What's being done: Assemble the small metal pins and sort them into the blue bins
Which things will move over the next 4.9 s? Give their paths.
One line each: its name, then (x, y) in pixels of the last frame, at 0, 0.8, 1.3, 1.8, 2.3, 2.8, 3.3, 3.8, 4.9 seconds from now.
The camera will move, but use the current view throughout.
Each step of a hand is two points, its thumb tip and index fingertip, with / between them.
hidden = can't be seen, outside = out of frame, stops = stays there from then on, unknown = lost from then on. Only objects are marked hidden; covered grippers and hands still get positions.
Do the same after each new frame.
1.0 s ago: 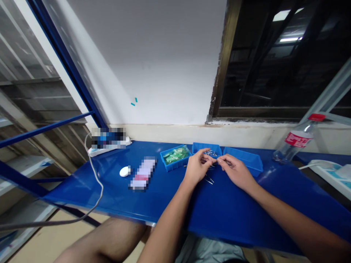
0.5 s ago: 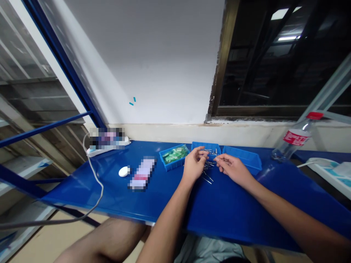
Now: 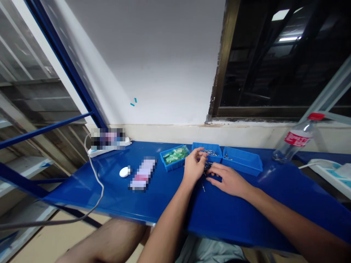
small metal pin: hidden hidden (215, 162) (217, 160) (212, 163) (214, 160) (215, 154) hidden hidden
left hand: (206, 155)/(205, 149) (206, 158)/(207, 151) (215, 162)/(216, 161) (216, 159)/(212, 153) (214, 164)/(208, 148) (212, 160)/(210, 149) (205, 150)/(199, 143) (196, 149)/(193, 141) (201, 153)/(203, 145)
right hand: (209, 179)/(208, 177) (213, 173)/(206, 171) (217, 163)/(217, 160) (219, 162)/(218, 159) (215, 165)/(213, 163) (218, 161)/(217, 164) (216, 157)/(214, 161) (203, 185)/(194, 183) (215, 170)/(203, 166)

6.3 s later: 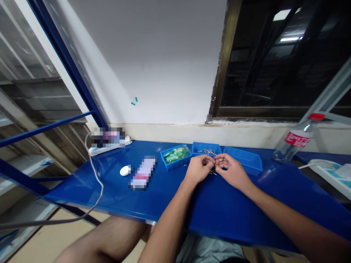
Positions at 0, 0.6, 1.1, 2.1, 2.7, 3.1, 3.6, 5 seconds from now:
left hand: (212, 163)/(216, 164) (216, 161)/(218, 164) (213, 165)/(216, 165) (219, 159)/(214, 149) (206, 151)/(201, 142) (206, 151)/(202, 144) (209, 156)/(210, 150) (213, 161)/(208, 149)
right hand: (215, 167)/(215, 160) (216, 163)/(215, 162) (215, 162)/(215, 163) (215, 161)/(214, 162) (212, 164)/(212, 168) (213, 169)/(206, 168) (217, 162)/(212, 160) (215, 163)/(214, 162)

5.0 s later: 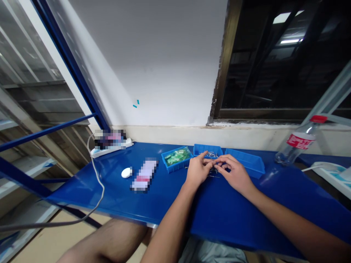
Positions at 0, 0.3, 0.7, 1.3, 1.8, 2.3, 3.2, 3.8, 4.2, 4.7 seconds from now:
small metal pin: (214, 164) (215, 164) (215, 164) (217, 165) (217, 161) (217, 157) hidden hidden hidden hidden
left hand: (215, 163)/(210, 150) (214, 165)/(213, 152) (217, 167)/(218, 156) (218, 169)/(220, 156) (216, 162)/(205, 143) (211, 157)/(199, 142) (205, 154)/(202, 146) (204, 155)/(202, 146) (204, 156)/(203, 146) (215, 159)/(215, 156)
right hand: (216, 165)/(215, 164) (217, 163)/(216, 166) (217, 164)/(219, 168) (217, 164)/(219, 169) (219, 162)/(217, 165) (217, 162)/(215, 165) (207, 185)/(198, 184) (206, 182)/(202, 185) (208, 182)/(205, 184) (218, 166)/(216, 164)

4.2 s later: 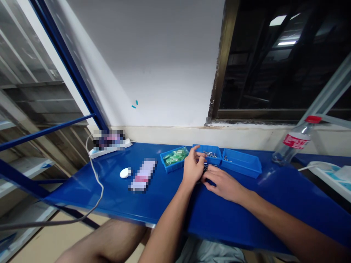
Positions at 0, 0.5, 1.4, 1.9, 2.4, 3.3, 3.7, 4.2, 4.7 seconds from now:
small metal pin: hidden (214, 162) (215, 165) (213, 162) (215, 154) hidden hidden hidden hidden
left hand: (202, 156)/(201, 146) (213, 159)/(213, 157) (215, 171)/(215, 155) (213, 160)/(208, 148) (204, 154)/(202, 147) (199, 156)/(201, 149) (203, 157)/(206, 152) (211, 161)/(215, 162) (211, 164)/(214, 163)
right hand: (207, 182)/(203, 184) (216, 166)/(214, 164) (213, 166)/(217, 169) (212, 164)/(211, 167) (215, 158)/(213, 163) (212, 171)/(206, 169) (214, 170)/(210, 169) (215, 166)/(216, 165) (213, 166)/(217, 164)

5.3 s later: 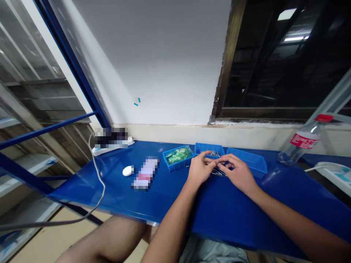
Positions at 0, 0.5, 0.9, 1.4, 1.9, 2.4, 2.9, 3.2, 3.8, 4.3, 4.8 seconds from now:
small metal pin: (216, 163) (217, 164) (216, 161) (219, 158) (217, 152) hidden hidden hidden hidden hidden hidden
left hand: (218, 163)/(214, 152) (216, 167)/(217, 154) (215, 159)/(210, 148) (219, 161)/(221, 160) (207, 154)/(211, 154) (208, 156)/(212, 156) (210, 158)/(214, 159) (211, 160)/(215, 158) (216, 163)/(219, 159) (214, 160)/(215, 149) (215, 159)/(213, 147)
right hand: (219, 164)/(218, 164) (218, 164)/(219, 166) (219, 162)/(217, 166) (219, 162)/(219, 162) (218, 157)/(217, 163) (217, 170)/(211, 169) (221, 169)/(213, 167) (221, 167)/(214, 162) (219, 161)/(223, 160) (216, 160)/(212, 151) (218, 159)/(216, 158)

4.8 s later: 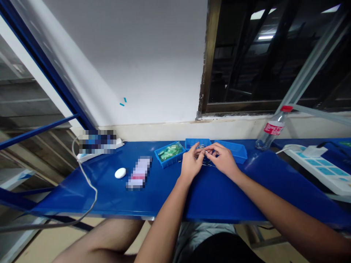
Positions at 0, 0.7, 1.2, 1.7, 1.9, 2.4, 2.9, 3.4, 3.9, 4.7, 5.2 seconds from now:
small metal pin: hidden hidden hidden hidden hidden (205, 150) (204, 149) (202, 153) (205, 149) (207, 142) hidden
left hand: (204, 152)/(201, 142) (202, 152)/(199, 141) (190, 143)/(188, 138) (191, 144)/(190, 139) (194, 145)/(193, 140) (204, 152)/(203, 145) (204, 151)/(202, 145) (201, 154)/(198, 144) (204, 154)/(202, 143) (191, 143)/(190, 140) (192, 143)/(191, 140)
right hand: (207, 152)/(205, 151) (207, 148)/(207, 152) (202, 147)/(203, 154) (203, 159)/(199, 160) (204, 160)/(201, 160) (207, 153)/(205, 151) (206, 152)/(204, 150) (204, 155)/(202, 154) (206, 148)/(207, 155) (207, 144)/(207, 148) (203, 159)/(198, 159)

